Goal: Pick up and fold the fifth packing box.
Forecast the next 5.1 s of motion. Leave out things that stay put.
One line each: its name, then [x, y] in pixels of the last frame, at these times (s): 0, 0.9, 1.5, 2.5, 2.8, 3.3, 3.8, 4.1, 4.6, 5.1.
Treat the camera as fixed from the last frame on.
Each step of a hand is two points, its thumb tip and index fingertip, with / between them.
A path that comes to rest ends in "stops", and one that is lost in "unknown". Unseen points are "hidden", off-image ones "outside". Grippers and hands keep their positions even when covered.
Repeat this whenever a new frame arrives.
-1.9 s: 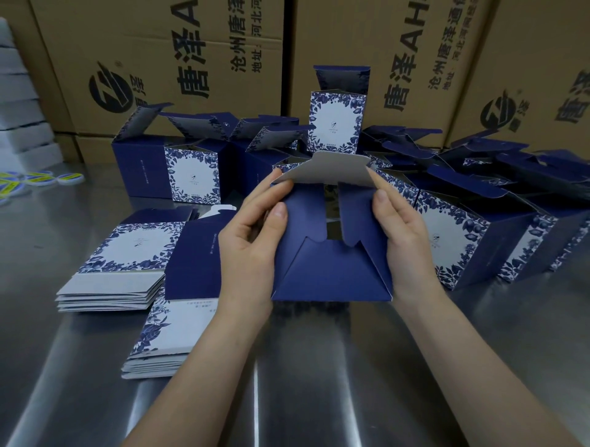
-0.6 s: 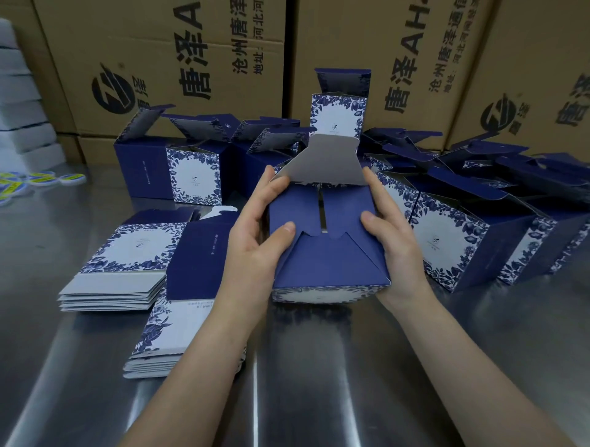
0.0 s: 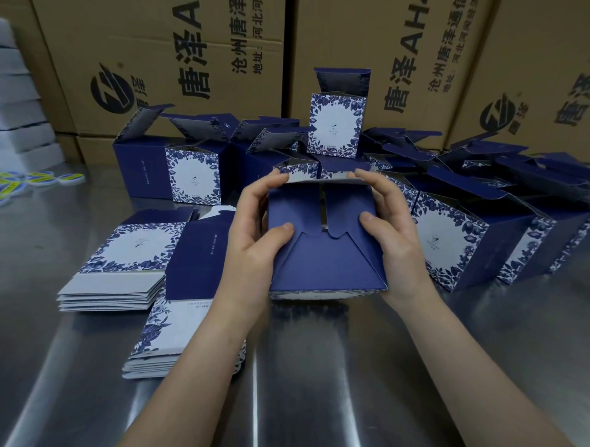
navy and white floral packing box: [325, 238] [324, 250] [322, 261] [322, 262] [322, 263] [312, 254] [324, 246] stops
left hand: [289, 229]/[290, 177] [298, 215]/[287, 203] [300, 214]/[298, 208] [277, 204]/[295, 197] [281, 211]/[300, 206] [282, 199]/[282, 183] [314, 236]/[288, 174] [311, 233]/[290, 178] [307, 232]/[285, 177] [313, 231]/[281, 169]
right hand: [361, 218]/[354, 176] [348, 215]/[353, 188] [350, 210]/[349, 207] [332, 224]/[334, 208] [334, 223]/[337, 213] [311, 252]/[320, 203] [324, 233]/[337, 194] [325, 230]/[338, 195] [324, 228]/[342, 200] [324, 234]/[338, 195]

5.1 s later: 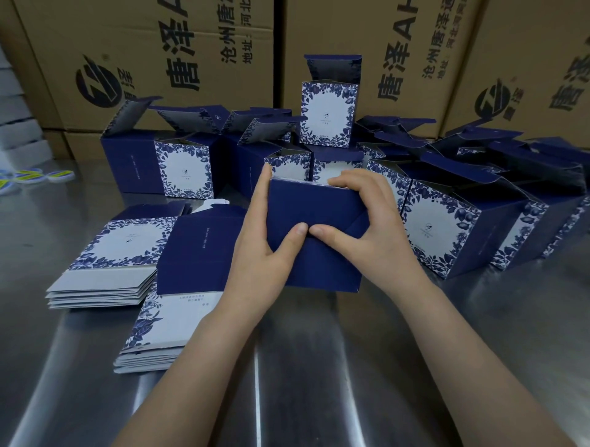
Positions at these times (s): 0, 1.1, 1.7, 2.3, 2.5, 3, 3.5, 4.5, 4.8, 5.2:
navy and white floral packing box: [315, 235] [317, 212] [331, 195] [300, 217] [290, 218] [303, 217] [307, 218] [321, 230] [330, 252] [326, 272]
left hand: [303, 221]/[268, 158] [306, 232]/[319, 186] [250, 195]/[259, 197] [241, 213]/[261, 207] [236, 207]/[259, 200] [263, 219]/[266, 195] [256, 204]/[266, 212] [274, 203]/[265, 163] [276, 194]/[276, 169] [262, 183]/[278, 157]
right hand: [314, 224]/[328, 184] [339, 198]/[362, 182] [410, 177]/[372, 171] [371, 195]/[367, 184] [362, 186]/[364, 168] [313, 210]/[342, 167] [364, 196]/[369, 182] [379, 178]/[369, 146] [422, 160]/[363, 142] [382, 164]/[351, 155]

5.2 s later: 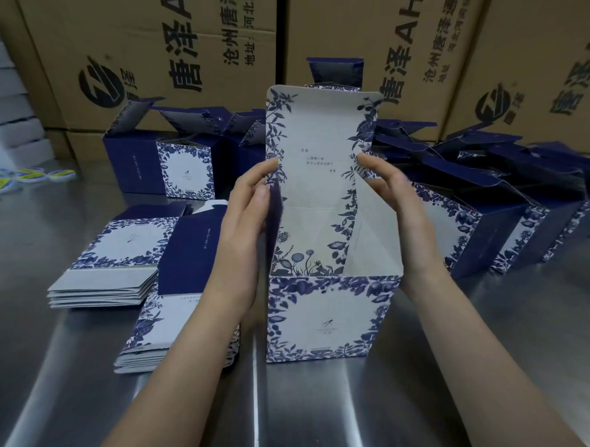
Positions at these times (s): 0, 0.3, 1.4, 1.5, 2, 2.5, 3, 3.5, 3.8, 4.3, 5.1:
navy and white floral packing box: [327, 274] [328, 278] [316, 271] [317, 273] [317, 271] [317, 250] [312, 254] [313, 253] [313, 253] [313, 251] [303, 236]
left hand: [265, 185]/[281, 159] [288, 201]/[277, 157] [277, 214]/[282, 197] [281, 218]/[288, 210] [279, 235]/[286, 219] [280, 215]/[286, 188] [278, 221]/[287, 213] [276, 221]/[286, 212] [270, 212]/[284, 201] [275, 207]/[281, 191] [276, 202]/[252, 178]
right hand: [384, 167]/[353, 158] [352, 190]/[350, 157] [340, 227]/[324, 212] [337, 235]/[320, 215] [340, 239]/[327, 220] [344, 216]/[330, 198] [339, 224]/[328, 208] [339, 223]/[328, 209] [345, 206]/[325, 195] [343, 206]/[333, 189] [329, 209]/[334, 184]

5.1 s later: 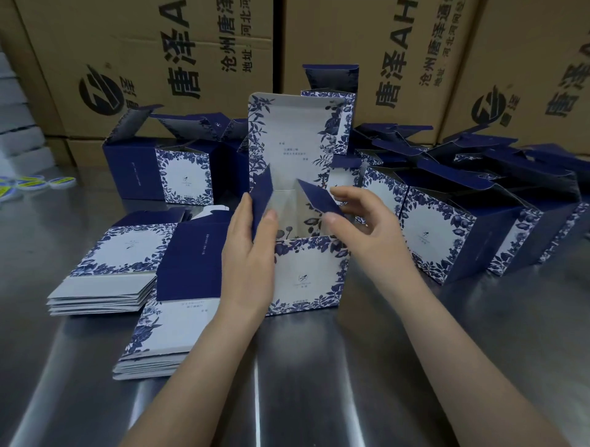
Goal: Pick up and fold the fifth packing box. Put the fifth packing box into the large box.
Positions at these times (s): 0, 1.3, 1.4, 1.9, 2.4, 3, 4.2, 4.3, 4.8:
navy and white floral packing box: [300, 241] [314, 220] [312, 221] [328, 225] [335, 220] [323, 226] [329, 224] [329, 221] [321, 222]
left hand: [272, 209]/[248, 184] [284, 252]/[259, 195] [282, 248]/[260, 198] [281, 252]/[277, 211] [282, 253]/[279, 213] [278, 250]/[271, 210] [278, 257]/[270, 214] [279, 257]/[271, 213] [275, 250]/[269, 213]
right hand: [325, 214]/[329, 190] [331, 244]/[303, 226] [319, 249]/[300, 230] [289, 247]/[301, 249] [287, 243]/[295, 243] [287, 247]/[290, 259] [287, 240]/[294, 249] [285, 241]/[293, 248] [267, 237]/[270, 233]

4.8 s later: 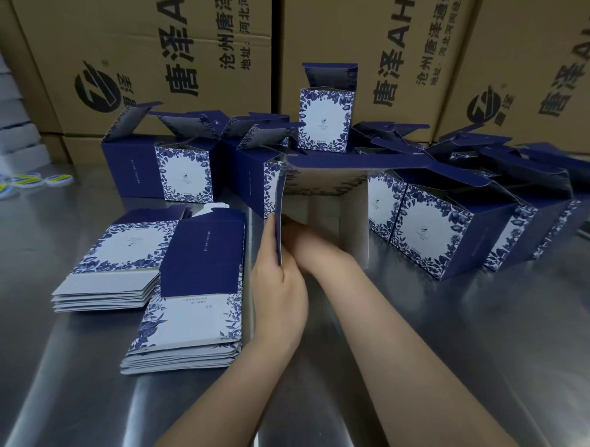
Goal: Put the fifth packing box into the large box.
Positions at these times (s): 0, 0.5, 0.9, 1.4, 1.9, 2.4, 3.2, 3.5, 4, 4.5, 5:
navy and white floral packing box: [323, 219] [331, 223] [318, 214] [326, 222] [325, 259] [323, 265] [319, 264] stops
left hand: [278, 246]/[271, 210] [283, 252]/[259, 185] [275, 243]/[255, 181] [316, 222]/[279, 176] [292, 216]/[296, 198] [287, 233]/[272, 179] [273, 222]/[270, 186] [278, 221]/[280, 208] [274, 208]/[256, 174] [263, 207]/[280, 205] [267, 220]/[286, 196]
right hand: [269, 234]/[271, 230] [273, 214]/[274, 229] [378, 194]/[350, 181] [362, 187]/[357, 154] [346, 196]/[347, 169] [345, 217]/[348, 188] [341, 212]/[354, 190] [344, 220]/[338, 211] [344, 209]/[356, 171] [350, 208]/[340, 210] [343, 216]/[323, 195]

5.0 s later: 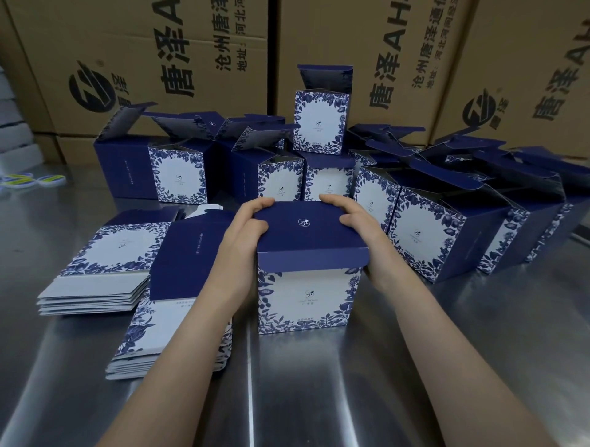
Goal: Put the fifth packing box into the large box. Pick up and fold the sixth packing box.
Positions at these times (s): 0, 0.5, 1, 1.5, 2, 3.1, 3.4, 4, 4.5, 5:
navy and white floral packing box: [308, 265] [306, 261] [304, 250] [302, 247] [301, 246] [299, 246] [299, 244] [305, 230] [330, 205] [338, 197]
left hand: [259, 222]/[278, 198] [253, 197]/[277, 210] [296, 231]/[302, 219] [291, 231]/[296, 221] [296, 231]/[298, 218] [272, 231]/[278, 212] [271, 227]/[278, 213] [269, 237]/[269, 196] [335, 291]/[352, 285] [342, 307]/[352, 306]
right hand: [336, 218]/[315, 198] [339, 210]/[321, 207] [322, 234]/[317, 220] [313, 235]/[311, 219] [312, 233]/[309, 219] [327, 231]/[322, 217] [328, 229]/[325, 220] [323, 216]/[315, 208] [358, 194]/[346, 188] [359, 193]/[359, 189]

